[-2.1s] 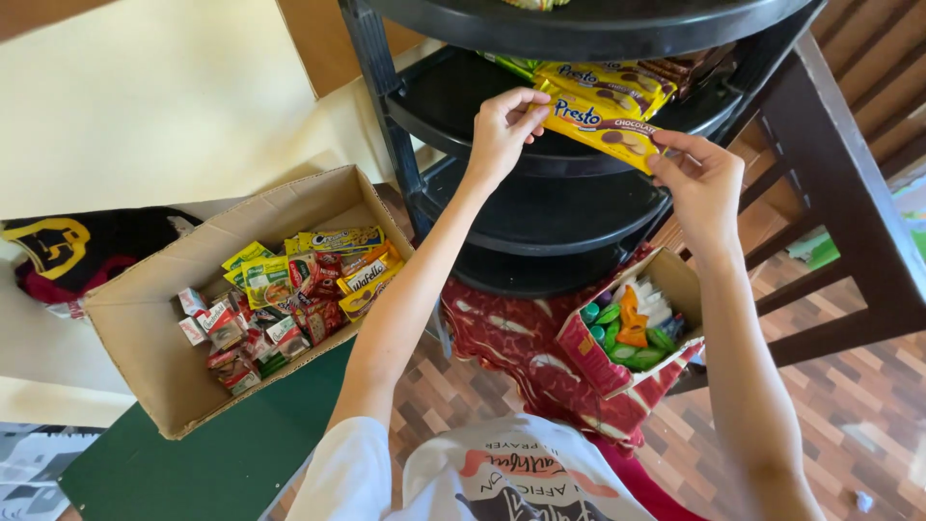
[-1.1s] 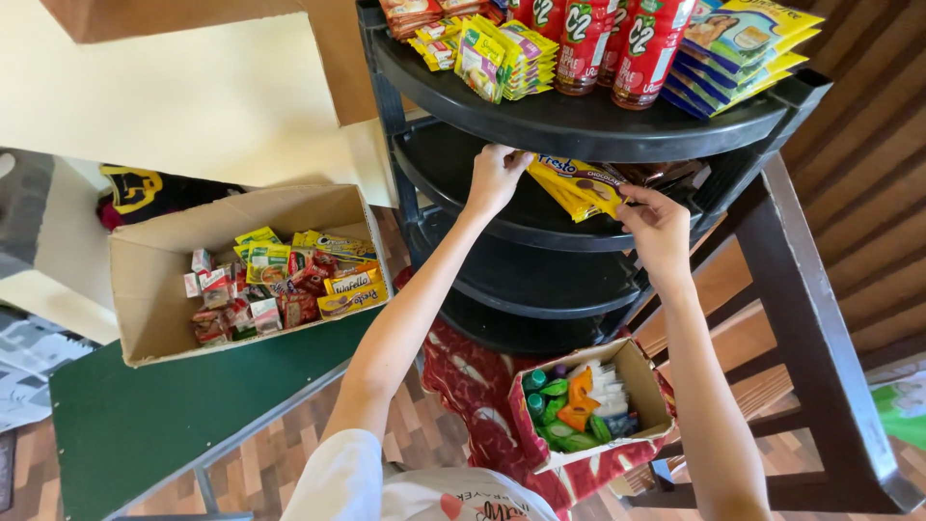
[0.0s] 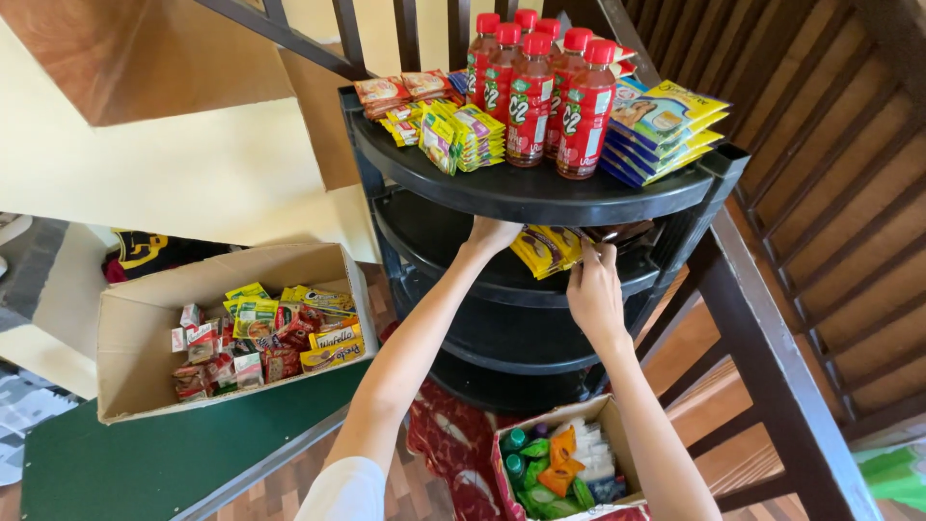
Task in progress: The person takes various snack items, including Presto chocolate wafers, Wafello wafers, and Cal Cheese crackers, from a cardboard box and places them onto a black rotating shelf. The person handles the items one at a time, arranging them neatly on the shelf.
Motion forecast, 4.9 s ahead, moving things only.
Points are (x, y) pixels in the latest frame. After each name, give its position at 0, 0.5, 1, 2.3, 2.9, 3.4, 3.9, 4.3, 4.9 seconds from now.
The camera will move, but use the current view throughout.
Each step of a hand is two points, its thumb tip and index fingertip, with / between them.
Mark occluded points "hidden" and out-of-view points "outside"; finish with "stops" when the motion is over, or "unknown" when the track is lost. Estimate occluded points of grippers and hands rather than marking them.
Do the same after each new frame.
yellow Presto chocolate pack: (553, 239) (559, 235) (531, 211) stops
yellow Presto chocolate pack: (333, 355) (333, 355) (333, 355) (333, 355) (363, 317) (296, 293) (274, 285) (290, 291) (339, 343)
left hand: (528, 202)/(528, 196) (538, 213)/(535, 188) (445, 282)/(446, 274) (327, 294)/(331, 296) (352, 323)/(358, 313) (296, 298)/(291, 290) (262, 291)/(259, 289) (274, 299)/(272, 297) (330, 323)/(331, 314)
right hand: (579, 265)/(585, 236) (577, 269)/(585, 231) (443, 296)/(447, 281) (331, 299)/(331, 291) (370, 322)/(372, 317) (397, 463)/(423, 473) outside outside/(565, 516) (334, 361)/(352, 323)

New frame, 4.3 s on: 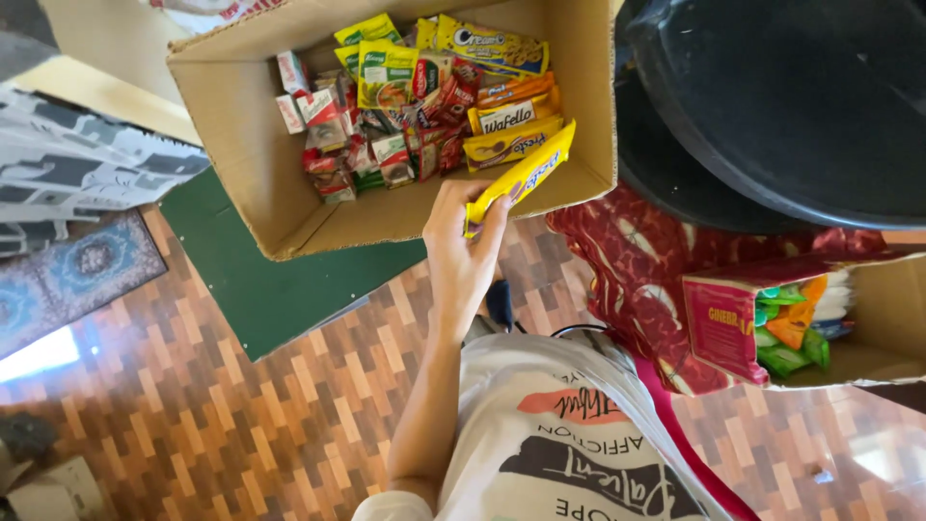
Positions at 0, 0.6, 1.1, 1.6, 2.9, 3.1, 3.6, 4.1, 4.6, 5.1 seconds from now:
yellow Presto chocolate pack: (521, 177) (626, 278) (666, 268) (637, 288) (893, 237) outside outside outside outside outside
left hand: (503, 198)/(493, 191) (641, 263)/(626, 237) (625, 282)/(621, 247) (603, 252)/(606, 239) (813, 185)/(813, 142) outside outside outside outside outside
right hand: (782, 433)/(787, 410) (626, 312)/(647, 243) (692, 263)/(683, 252) (657, 304)/(669, 277) outside outside outside outside outside outside

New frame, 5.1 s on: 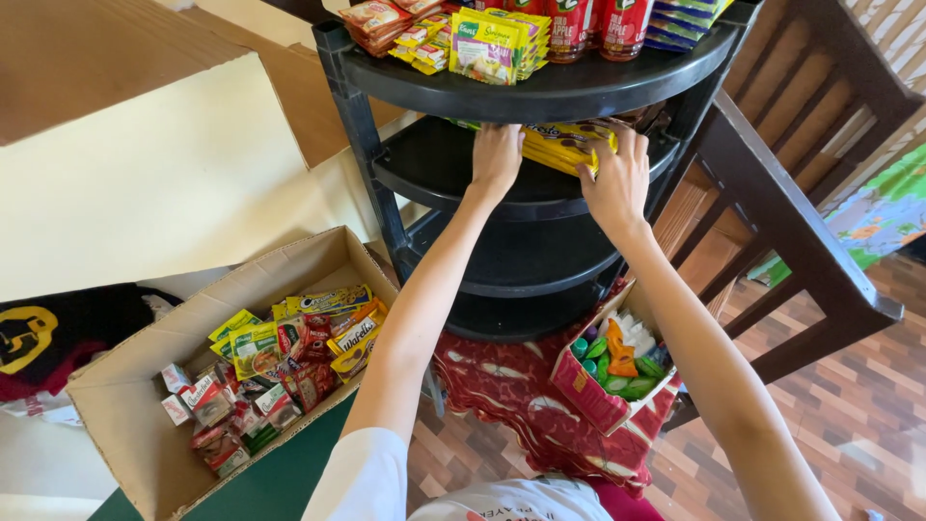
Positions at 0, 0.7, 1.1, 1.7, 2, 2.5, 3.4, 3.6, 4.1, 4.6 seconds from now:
yellow Presto chocolate pack: (356, 352) (356, 352) (356, 352) (356, 352) (356, 352) (356, 352) (345, 318) (331, 315) (232, 314) (384, 351)
left hand: (521, 132)/(519, 114) (532, 160)/(552, 126) (538, 158)/(554, 121) (434, 218)/(428, 209) (354, 249)/(348, 245) (353, 306)/(353, 304) (372, 332)/(371, 308) (367, 324)/(368, 311) (341, 281)/(329, 271) (391, 373)/(395, 370)
right hand: (581, 164)/(591, 144) (595, 162)/(578, 139) (587, 161)/(582, 133) (445, 229)/(441, 214) (370, 259)/(361, 245) (362, 308)/(360, 301) (400, 322)/(395, 316) (392, 319)/(386, 314) (340, 316)/(330, 284) (453, 343)/(449, 338)

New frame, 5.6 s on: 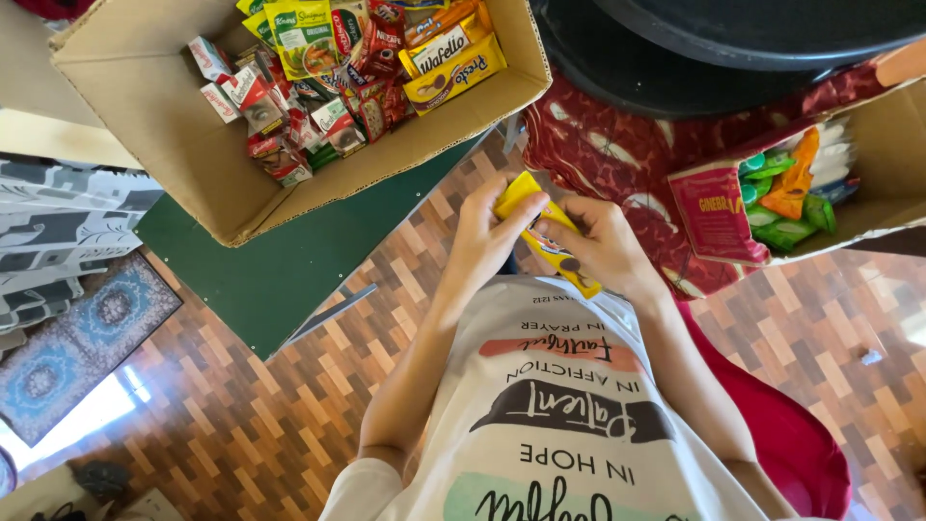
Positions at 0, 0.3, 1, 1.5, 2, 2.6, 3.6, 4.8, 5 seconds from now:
yellow Presto chocolate pack: (550, 236) (554, 247) (588, 206) (605, 218) (583, 217) (586, 216) (590, 230) (639, 229) (681, 229)
left hand: (540, 198)/(534, 199) (540, 203)/(537, 214) (517, 192)/(527, 190) (536, 212)/(542, 205) (505, 199)/(519, 195) (515, 195)/(509, 195) (529, 213)/(534, 203) (565, 214)/(569, 189) (589, 198)/(584, 155)
right hand: (541, 227)/(547, 231) (539, 223)/(547, 242) (622, 213)/(629, 189) (680, 203)/(660, 201) (659, 223)/(654, 210) (644, 220)/(634, 213) (626, 231)/(613, 212) (685, 255)/(692, 238) (733, 255)/(735, 244)

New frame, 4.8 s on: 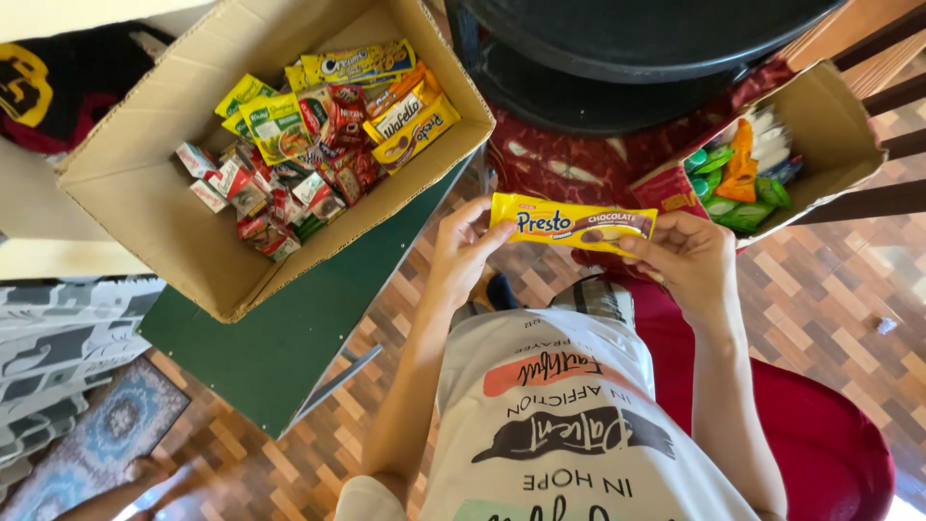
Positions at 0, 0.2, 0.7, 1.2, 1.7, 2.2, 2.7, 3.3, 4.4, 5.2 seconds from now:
yellow Presto chocolate pack: (573, 224) (598, 214) (710, 130) outside outside outside outside outside outside hidden
left hand: (517, 226)/(516, 205) (530, 208)/(518, 173) (600, 102)/(610, 83) outside outside outside outside outside outside (432, 28)/(430, 20)
right hand: (631, 241)/(634, 225) (669, 231)/(669, 222) (798, 162)/(825, 159) outside outside outside outside outside outside (450, 28)/(447, 25)

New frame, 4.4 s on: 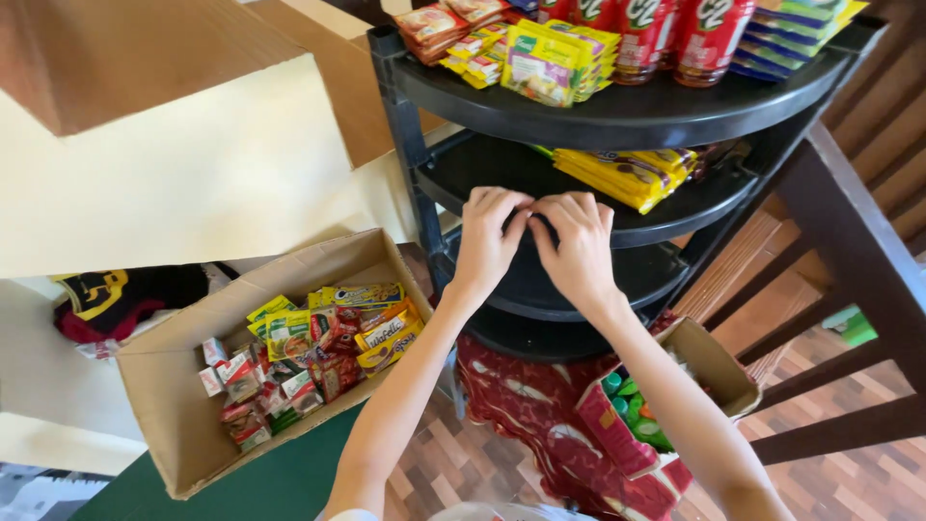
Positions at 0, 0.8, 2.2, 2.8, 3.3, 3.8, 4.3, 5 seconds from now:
yellow Presto chocolate pack: (391, 346) (391, 346) (408, 310) (360, 283) (429, 364) (451, 406) (466, 404) (489, 438)
left hand: (526, 214)/(528, 202) (381, 271)/(379, 267) (394, 315)/(397, 312) (330, 292)/(313, 281) (374, 366)/(390, 367) (400, 389)/(401, 387) (423, 386)/(419, 400) (466, 413)/(465, 407)
right hand: (534, 224)/(533, 210) (391, 273)/(390, 270) (421, 317)/(421, 301) (370, 286)/(374, 276) (479, 348)/(467, 349) (494, 404)/(482, 405) (501, 404)/(491, 400) (472, 446)/(477, 447)

